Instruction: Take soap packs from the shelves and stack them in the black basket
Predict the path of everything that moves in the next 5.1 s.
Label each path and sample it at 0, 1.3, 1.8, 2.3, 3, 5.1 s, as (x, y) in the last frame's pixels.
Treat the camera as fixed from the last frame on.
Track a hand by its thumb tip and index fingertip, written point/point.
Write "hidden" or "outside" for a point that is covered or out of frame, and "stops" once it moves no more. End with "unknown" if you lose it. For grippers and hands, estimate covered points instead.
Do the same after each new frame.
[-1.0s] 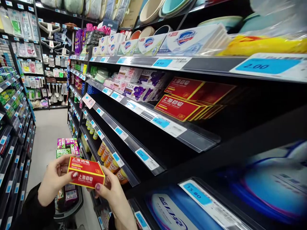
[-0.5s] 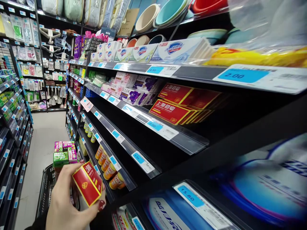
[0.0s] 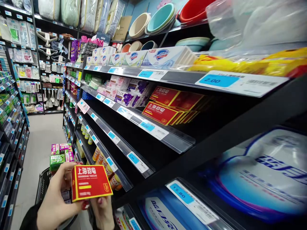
red soap box: (91, 182) hidden hidden hidden (67, 177) hidden
red soap box: (160, 113) hidden (157, 101) (107, 182) (88, 166) hidden

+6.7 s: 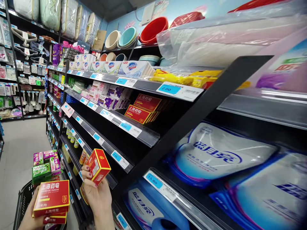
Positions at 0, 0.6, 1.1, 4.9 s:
red soap box: (55, 218) (55, 218) (43, 207) (63, 204)
red soap box: (52, 197) (52, 197) (50, 205) (78, 199)
red soap box: (97, 167) (89, 164) (66, 193) (94, 204)
left hand: (47, 214)/(42, 183) (49, 214)/(43, 185) (58, 219)/(49, 190) (82, 222)/(70, 181)
right hand: (96, 170)/(92, 167) (90, 172)/(99, 162) (65, 207)/(71, 177) (75, 221)/(84, 190)

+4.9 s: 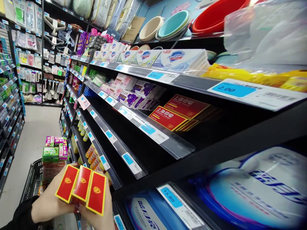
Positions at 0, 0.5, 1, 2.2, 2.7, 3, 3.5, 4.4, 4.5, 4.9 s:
red soap box: (68, 183) (49, 185) (53, 179) (44, 202) (52, 186) (51, 188) (51, 186) outside outside (37, 214)
red soap box: (82, 184) (55, 190) (62, 182) (50, 203) (55, 187) (55, 189) (54, 189) hidden hidden hidden
red soap box: (97, 193) (63, 201) (73, 186) (62, 196) (62, 191) (61, 188) (59, 186) (54, 184) stops
right hand: (76, 201)/(88, 178) (56, 215)/(68, 174) (66, 195)/(74, 172) (59, 195)/(61, 195) (58, 193)/(64, 193) (58, 189)/(64, 188) (57, 189)/(62, 186) (58, 186)/(57, 181) (58, 186)/(57, 181) (59, 185)/(59, 181)

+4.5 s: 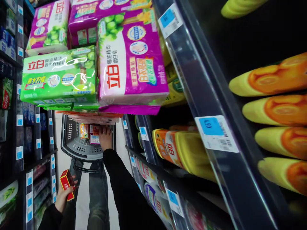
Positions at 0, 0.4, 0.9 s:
red soap box: (68, 185) (72, 172) (77, 166)
left hand: (73, 184)/(69, 174) (79, 175)/(72, 162) (85, 168)/(78, 156)

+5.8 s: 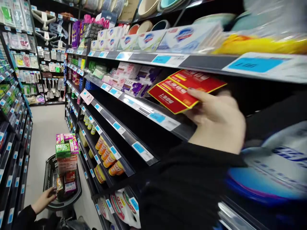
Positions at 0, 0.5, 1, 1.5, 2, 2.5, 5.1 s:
red soap box: hidden (75, 192) (81, 204) (60, 186) (63, 187) (70, 201) (74, 188)
red soap box: hidden (84, 166) (90, 170) (94, 173) (89, 177) (83, 199) hidden
left hand: (60, 193)/(60, 190) (72, 205)/(66, 168) (83, 213)/(80, 183) (67, 193)/(56, 175) (65, 192)/(56, 174) (79, 211)/(68, 182) (74, 206)/(64, 169)

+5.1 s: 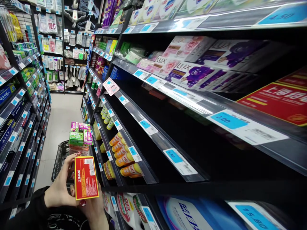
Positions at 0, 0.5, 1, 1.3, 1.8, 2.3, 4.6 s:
red soap box: (86, 178) (80, 180) (66, 173) (68, 160) (67, 166) (69, 165) (63, 167)
red soap box: hidden (92, 187) (110, 183) (108, 187) (106, 187) (105, 187) (101, 184)
left hand: (85, 195)/(78, 156) (72, 196)/(79, 154) (50, 158)/(75, 153) (58, 151)/(74, 149) (53, 155)/(75, 154) (67, 157)/(71, 151) (54, 154)/(77, 158)
right hand: (81, 182)/(76, 174) (96, 183)/(74, 181) (121, 193)/(102, 175) (120, 192)/(101, 178) (116, 193)/(100, 181) (116, 191)/(100, 180) (99, 202)/(111, 170)

